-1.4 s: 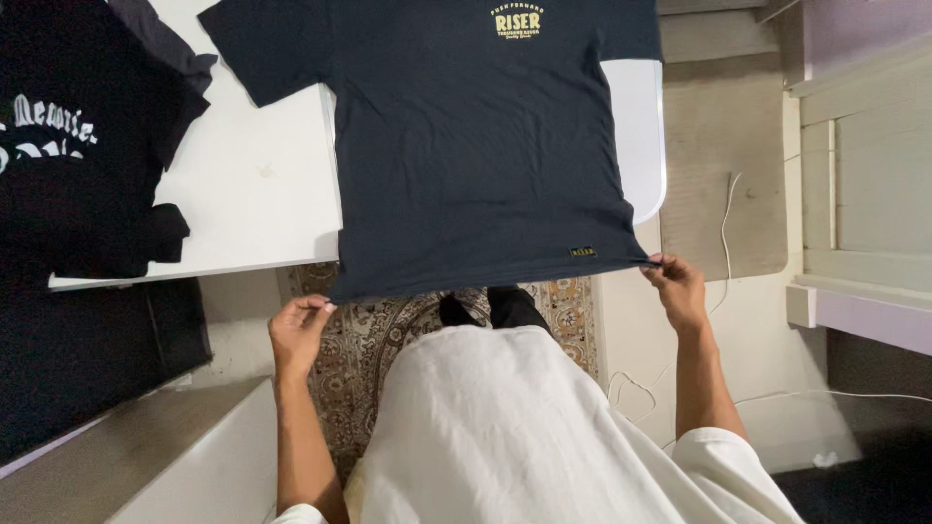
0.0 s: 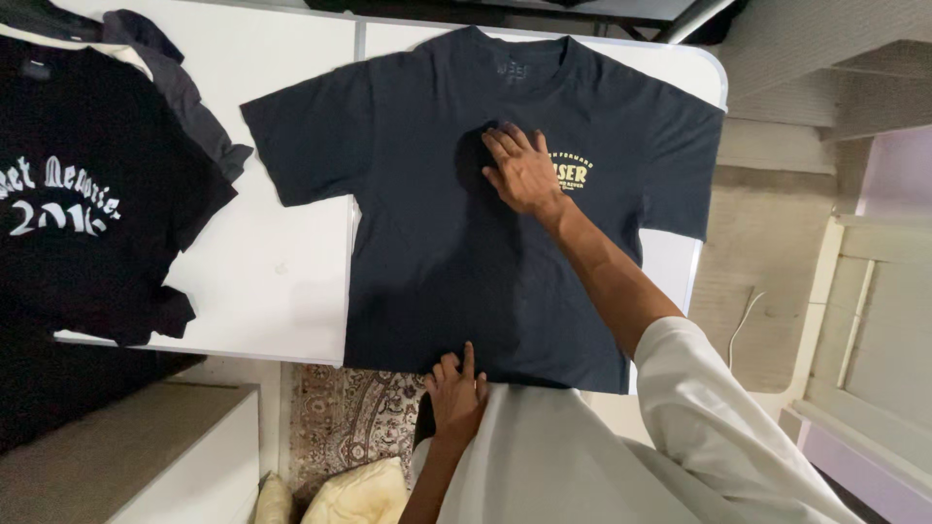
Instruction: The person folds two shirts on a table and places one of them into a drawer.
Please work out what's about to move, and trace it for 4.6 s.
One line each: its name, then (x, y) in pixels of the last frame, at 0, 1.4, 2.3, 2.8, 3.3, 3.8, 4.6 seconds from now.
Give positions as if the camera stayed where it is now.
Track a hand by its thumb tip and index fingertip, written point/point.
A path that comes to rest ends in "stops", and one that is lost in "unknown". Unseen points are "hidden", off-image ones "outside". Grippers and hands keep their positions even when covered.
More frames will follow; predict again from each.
navy RISER T-shirt: (492, 218) (486, 281) (463, 269) (470, 221) (472, 221) (475, 233) (500, 245)
left hand: (484, 376)/(466, 345) (383, 256)/(378, 227) (256, 171)/(251, 171) (278, 71)/(273, 67) (354, 290)/(321, 264) (347, 321)/(317, 286) (372, 259)/(344, 220)
right hand: (487, 171)/(487, 133) (547, 346)/(570, 336) (576, 166)/(592, 134) (613, 96)/(635, 63) (529, 257)/(545, 224) (515, 298)/(533, 267) (618, 339)/(651, 323)

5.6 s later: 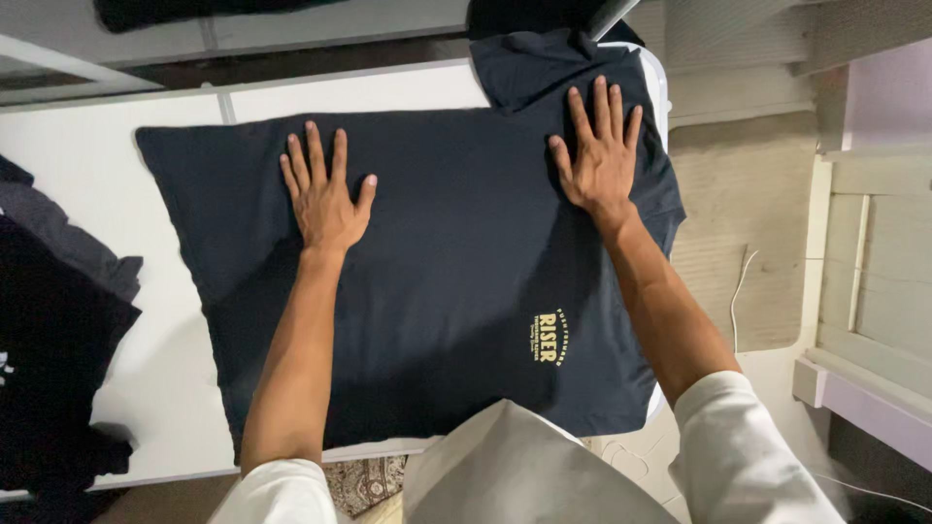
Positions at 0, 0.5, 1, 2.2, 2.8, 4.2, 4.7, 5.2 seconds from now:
navy RISER T-shirt: (437, 269) (427, 279) (421, 288) (431, 322) (450, 325) (465, 428) (462, 520) (461, 513)
left hand: (372, 178)/(339, 130) (395, 346)/(369, 310) (377, 396)/(355, 363) (623, 449)/(612, 427) (530, 462)/(525, 446) outside outside outside
right hand: (554, 139)/(574, 90) (471, 323)/(473, 284) (392, 388)/(394, 355) (597, 445)/(608, 433) (626, 455)/(626, 434) (673, 466)/(667, 459) outside (692, 508)/(682, 500)

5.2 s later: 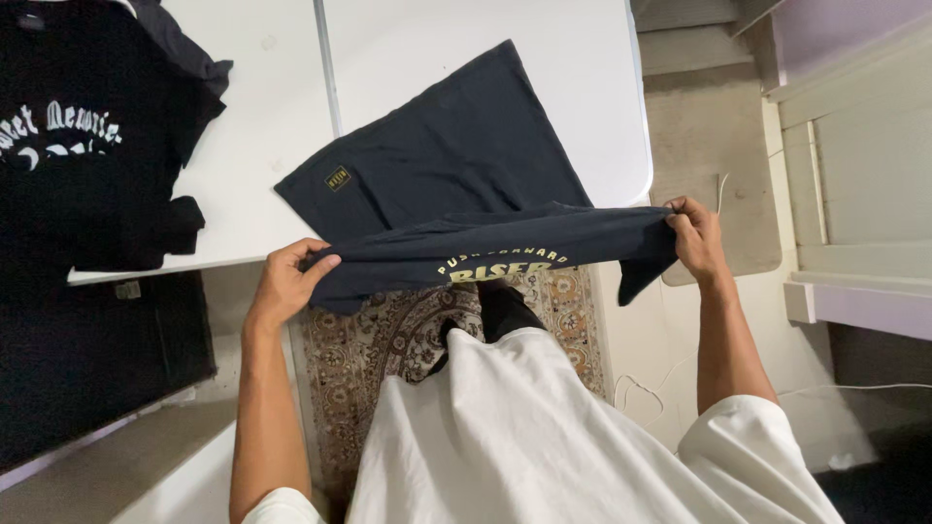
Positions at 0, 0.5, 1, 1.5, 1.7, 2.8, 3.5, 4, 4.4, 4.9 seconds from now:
navy RISER T-shirt: (473, 211) (468, 143) (455, 65) (454, 94) (457, 93) (463, 92) (478, 116) (466, 129) (442, 148) (462, 96)
left hand: (336, 258)/(330, 251) (301, 81)/(300, 81) outside (351, 178)/(336, 174) (358, 208)/(344, 204) (344, 234)/(344, 241) (371, 286)/(361, 291) (378, 284)/(357, 297) (357, 290)/(345, 300) (520, 37)/(520, 11)
right hand: (675, 217)/(666, 217) (642, 30)/(634, 32) outside (569, 129)/(580, 122) (548, 163)/(557, 165) (600, 161)/(603, 172) (610, 222)/(610, 228) (624, 225)/(618, 227) (588, 250)/(597, 265) (663, 77)/(641, 99)

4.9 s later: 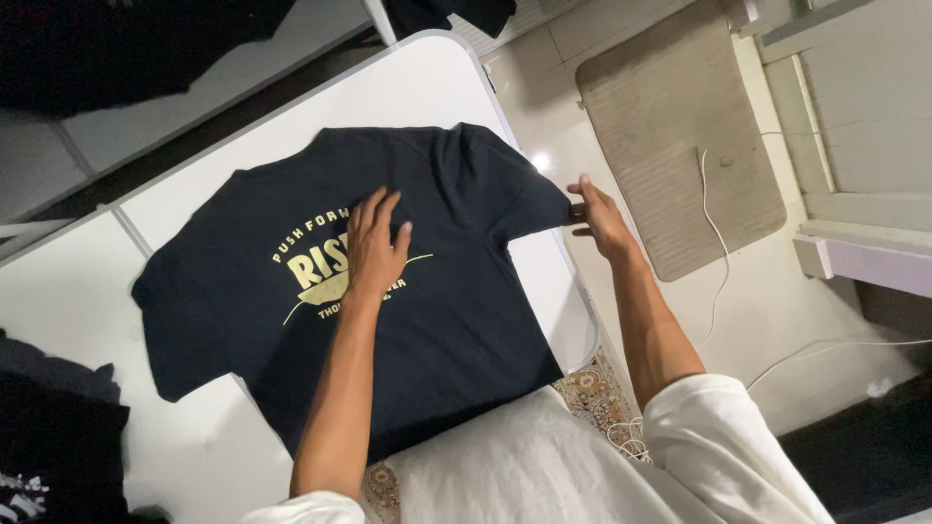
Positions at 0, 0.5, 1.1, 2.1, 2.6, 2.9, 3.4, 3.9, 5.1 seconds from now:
navy RISER T-shirt: (371, 306) (365, 298) (362, 291) (355, 307) (337, 320) (344, 321) (327, 322) (332, 314) (369, 287)
left hand: (408, 225)/(396, 194) (425, 176)/(403, 135) (422, 177)/(398, 138) (384, 219)/(360, 182) (157, 354)/(120, 357) (161, 344)/(171, 352) (123, 366)/(125, 359) (191, 321)/(150, 304) (399, 402)/(380, 381)
right hand: (587, 179)/(571, 191) (532, 184)/(533, 183) (570, 165)/(567, 152) (433, 198)/(436, 152) (421, 207)/(428, 160) (424, 209)/(437, 159) (421, 205)/(436, 155) (421, 206)/(435, 158) (358, 210)/(347, 184)

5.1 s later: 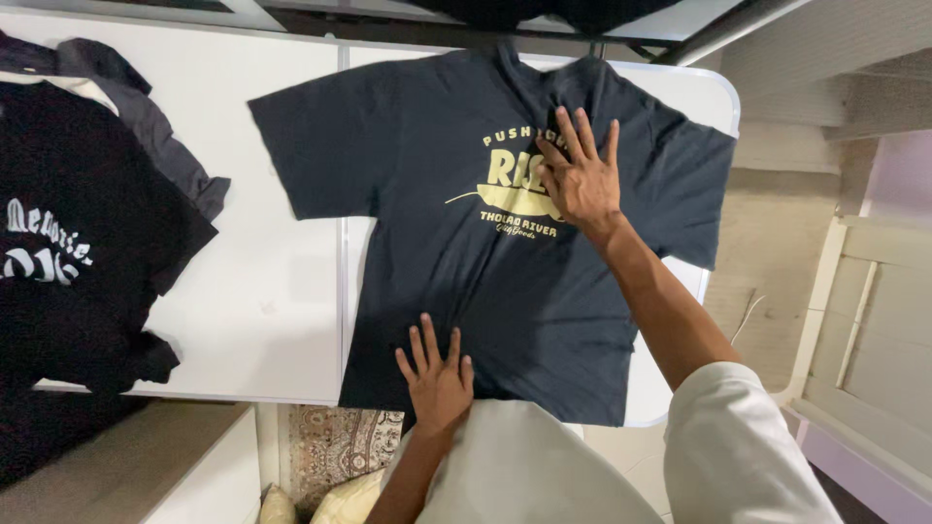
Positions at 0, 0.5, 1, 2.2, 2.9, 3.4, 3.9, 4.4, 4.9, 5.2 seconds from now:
navy RISER T-shirt: (502, 240) (487, 263) (482, 314) (473, 246) (481, 233) (483, 259) (479, 270) (482, 283) (483, 315) (487, 303)
left hand: (466, 356)/(454, 328) (414, 249)/(405, 231) (388, 311)/(375, 283) (329, 126)/(291, 74) (341, 291)/(304, 265) (329, 342)/(285, 322) (328, 382)/(286, 362) (313, 379)/(292, 378) (296, 407)/(278, 411) (292, 415)/(274, 408)
right hand: (539, 168)/(540, 140) (580, 303)/(601, 279) (556, 397)/(576, 382) (610, 145)/(644, 112) (552, 309)/(573, 277) (593, 354)/(620, 322) (601, 395)/(630, 372) (597, 399)/(635, 384) (620, 431)/(673, 436) (626, 434)/(658, 421)

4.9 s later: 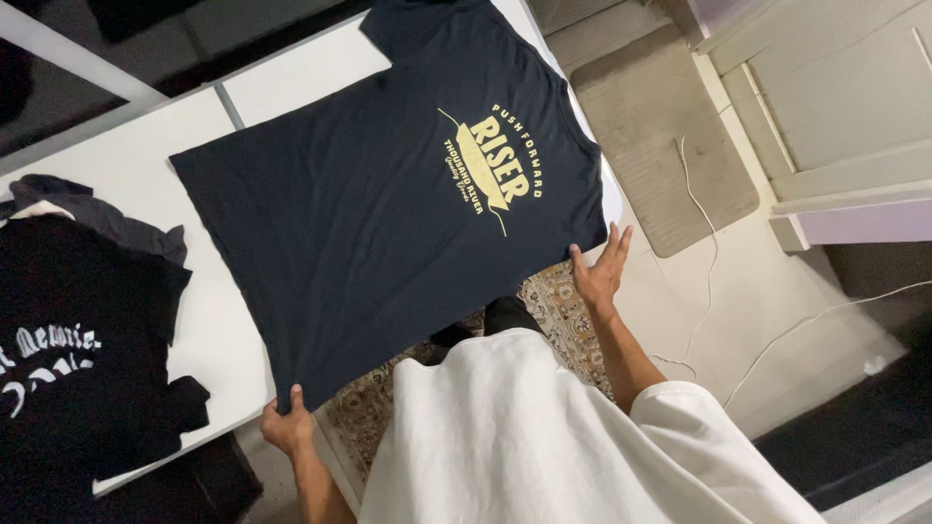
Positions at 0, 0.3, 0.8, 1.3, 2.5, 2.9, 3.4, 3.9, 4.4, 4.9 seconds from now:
navy RISER T-shirt: (400, 211) (401, 203) (390, 201) (368, 190) (359, 174) (356, 168) (370, 167) (374, 164) (370, 195) (382, 184)
left hand: (294, 381)/(281, 394) (295, 392)/(277, 395) (263, 396)/(261, 393) (218, 358)/(221, 357) (191, 273)/(193, 280) (196, 265)/(196, 270) (271, 285)/(238, 285) (296, 296)/(249, 295) (275, 368)/(224, 382) (475, 221)/(463, 203)
right hand: (569, 249)/(608, 223) (577, 250)/(603, 233) (590, 276)/(587, 277) (575, 188)/(572, 199) (512, 116)/(517, 134) (518, 81)/(510, 89) (529, 94)/(529, 84) (527, 173)/(540, 140) (569, 183)/(589, 165) (521, 94)/(525, 83)

